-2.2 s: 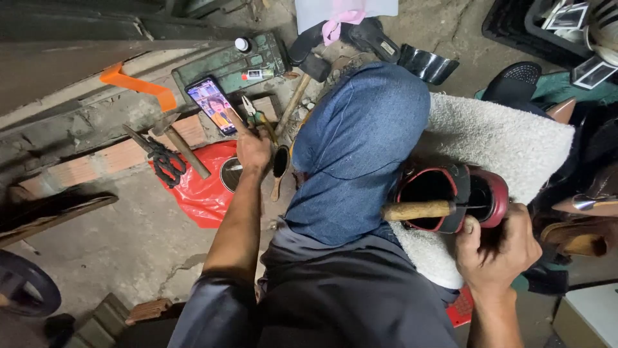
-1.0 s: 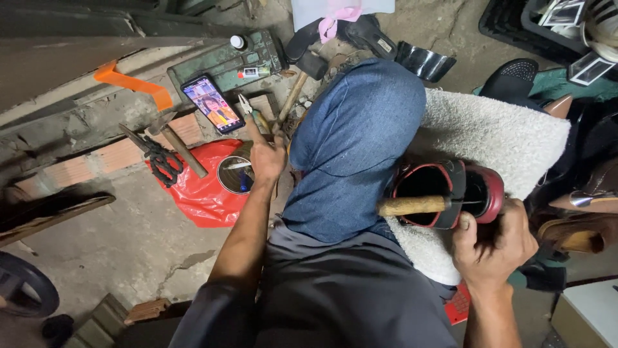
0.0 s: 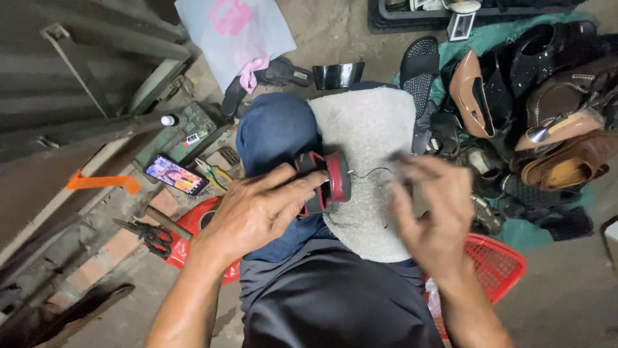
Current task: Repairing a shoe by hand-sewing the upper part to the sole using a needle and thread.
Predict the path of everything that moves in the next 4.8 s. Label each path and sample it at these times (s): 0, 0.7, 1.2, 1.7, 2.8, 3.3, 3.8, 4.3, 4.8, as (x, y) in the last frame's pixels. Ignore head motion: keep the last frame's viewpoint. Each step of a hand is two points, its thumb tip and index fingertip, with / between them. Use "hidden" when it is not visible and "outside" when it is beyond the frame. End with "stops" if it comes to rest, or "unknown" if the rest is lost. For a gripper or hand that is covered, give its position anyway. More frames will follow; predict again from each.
red and black sandal: (324, 180) (323, 178) (332, 178) (333, 182) (317, 184) (326, 186) (317, 190) (337, 175) (344, 174)
wooden-handled sewing awl: (314, 181) (317, 179) (323, 177) (321, 178) (262, 206) (276, 208) (299, 210) (323, 211) (337, 176)
black sewing thread: (373, 171) (358, 196) (359, 172) hidden (357, 194) (379, 169) (351, 199) hidden hidden
left hand: (303, 195)/(322, 175) (305, 186)/(303, 194) (315, 186)/(314, 193) (326, 199)/(318, 186) (283, 223)/(247, 204) (287, 208)/(278, 214) (296, 216)/(307, 209) (315, 222)/(314, 226) (318, 185)/(322, 187)
right hand: (389, 183)/(399, 173) (369, 166)/(369, 162) (374, 178)/(361, 168) (382, 189)/(343, 165) (361, 219)/(351, 160) (413, 169)/(398, 162) (368, 221)/(376, 209) (340, 203)/(357, 157) (341, 204)/(359, 159)

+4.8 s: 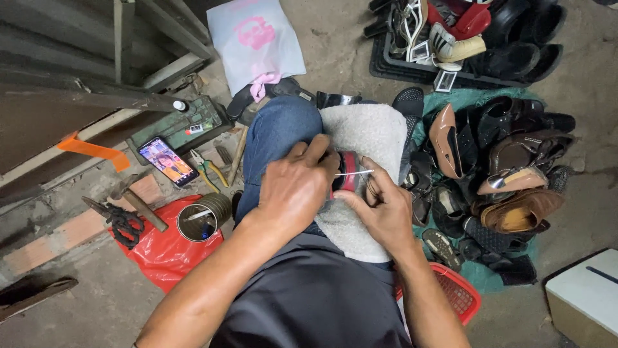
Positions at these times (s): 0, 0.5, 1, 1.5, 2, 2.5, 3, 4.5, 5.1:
red and black sandal: (344, 174) (337, 176) (345, 176) (349, 173) (329, 177) (329, 177) (333, 172) (342, 174) (374, 216)
wooden-handled sewing awl: (338, 175) (250, 240) (314, 215) (324, 202) (243, 231) (233, 206) (329, 207) (326, 208) (354, 222)
black sewing thread: hidden hidden (386, 172) (393, 175) (386, 173) (377, 174) (364, 171) hidden hidden
left hand: (327, 172)/(329, 175) (276, 245)/(265, 253) (330, 206)/(326, 167) (341, 193)/(333, 154) (272, 221)/(277, 214) (229, 205)/(233, 192) (319, 188)/(328, 185) (324, 199)/(321, 204) (363, 214)/(365, 194)
right hand: (339, 198)/(362, 160) (352, 193)/(375, 156) (402, 159)/(418, 189) (417, 161)/(421, 193) (415, 163)/(427, 194) (416, 169)/(417, 178) (365, 182)/(366, 179) (349, 190)/(364, 187) (394, 191)/(401, 210)

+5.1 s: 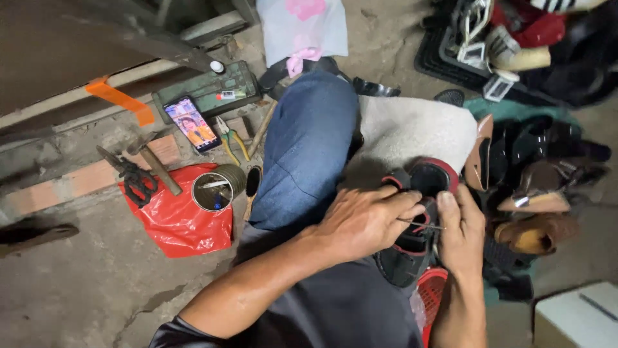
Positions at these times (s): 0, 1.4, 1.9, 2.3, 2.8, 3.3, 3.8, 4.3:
red and black sandal: (415, 217) (413, 213) (411, 208) (364, 184) (365, 186) (365, 168) (373, 161) (371, 175)
wooden-handled sewing awl: (404, 221) (429, 196) (441, 195) (378, 182) (386, 186) (377, 148) (395, 131) (377, 141)
left hand: (417, 215)/(419, 195) (412, 215)/(441, 192) (419, 211)/(440, 198) (349, 207)/(371, 193) (356, 205)/(377, 193) (349, 148)/(375, 146) (383, 137)/(404, 135) (381, 146)/(376, 142)
right hand: (446, 195)/(449, 217) (445, 192)/(444, 202) (442, 200)/(444, 186) (385, 198)/(415, 178) (386, 198)/(409, 180) (379, 172)/(407, 157) (377, 171)/(425, 145) (491, 169)/(494, 181)

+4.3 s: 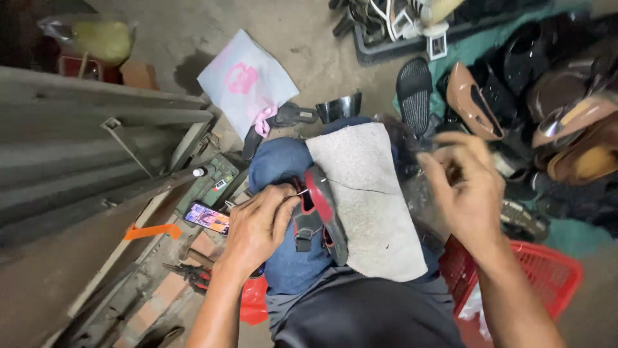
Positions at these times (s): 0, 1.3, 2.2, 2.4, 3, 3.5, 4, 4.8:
red and black sandal: (321, 215) (298, 226) (308, 222) (306, 218) (298, 216) (306, 217) (305, 217) (314, 216)
wooden-handled sewing awl: (294, 195) hidden hidden (303, 191) (273, 209) (284, 220) (259, 235) (275, 208)
black sewing thread: (362, 189) (375, 160) (341, 174) (342, 178) (294, 172) (297, 176) (356, 167) (375, 171)
left hand: (297, 198)/(296, 195) (304, 194)/(305, 185) (307, 194)/(311, 194) (312, 196)/(316, 189) (309, 213)/(268, 196) (316, 225)/(278, 193) (286, 230)/(276, 217) (268, 212)/(275, 208)
right hand: (421, 157)/(434, 165) (407, 172)/(408, 190) (337, 187)/(331, 175) (350, 191)/(326, 168) (342, 187)/(310, 180) (360, 182)/(337, 179) (391, 158)/(377, 138) (316, 213)/(328, 171)

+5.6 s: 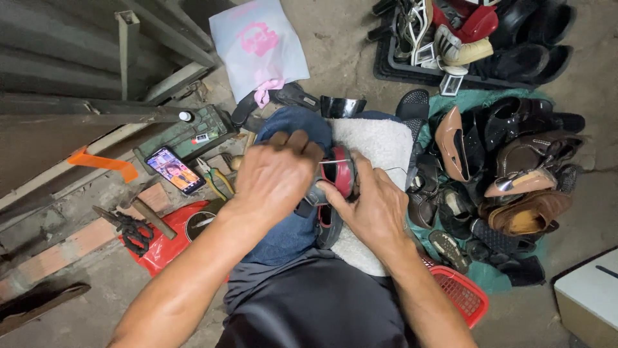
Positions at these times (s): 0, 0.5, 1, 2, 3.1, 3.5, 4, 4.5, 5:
red and black sandal: (332, 193) (334, 193) (325, 195) (331, 194) (328, 195) (326, 189) (382, 238) (391, 233) (390, 229)
wooden-handled sewing awl: (323, 162) (318, 171) (181, 240) (323, 195) (295, 208) (265, 211) (327, 226) (395, 209) (394, 207)
black sewing thread: (396, 170) (396, 170) (363, 167) (358, 166) (303, 180) (283, 185) stops
left hand: (309, 160)/(306, 168) (327, 173)/(323, 172) (206, 232)/(213, 221) (312, 189)/(324, 175) (311, 198)/(315, 182) (275, 217)/(266, 190) (311, 247)/(320, 225) (369, 230)/(393, 210) (368, 229)/(391, 209)
right hand: (324, 185)/(354, 153) (326, 187)/(354, 155) (369, 175)/(383, 197) (356, 173)/(361, 170) (332, 205)/(364, 204) (315, 195)/(350, 184) (386, 224)/(392, 201) (398, 216)/(396, 197) (396, 212)/(396, 200)

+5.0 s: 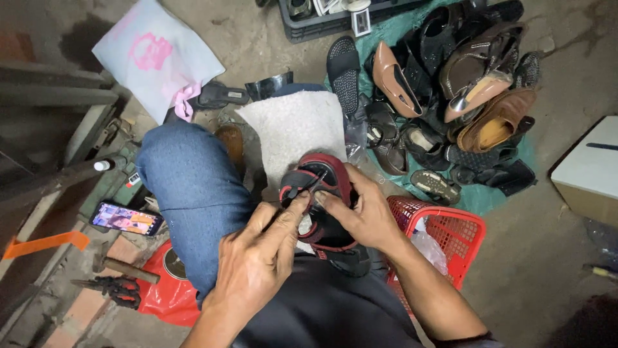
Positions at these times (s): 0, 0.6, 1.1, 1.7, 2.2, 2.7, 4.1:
red and black sandal: (326, 208) (324, 213) (313, 215) (255, 211) (257, 204) (252, 236) (262, 228)
wooden-handled sewing awl: (309, 190) (308, 198) (293, 204) (216, 192) (219, 184) (217, 205) hidden
black sewing thread: (203, 207) (203, 207) (203, 207) hidden hidden (277, 184) (239, 175)
left hand: (291, 223)/(304, 194) (289, 230)/(303, 202) (276, 234)/(288, 210) (196, 214)/(216, 196) (221, 185)/(239, 172) (216, 210)/(217, 210) (228, 197)/(227, 205)
right hand: (319, 192)/(318, 177) (318, 197)/(321, 188) (306, 207)/(322, 199) (238, 204)/(256, 177) (238, 193)/(264, 172) (307, 178)/(301, 176) (265, 191)/(244, 176)

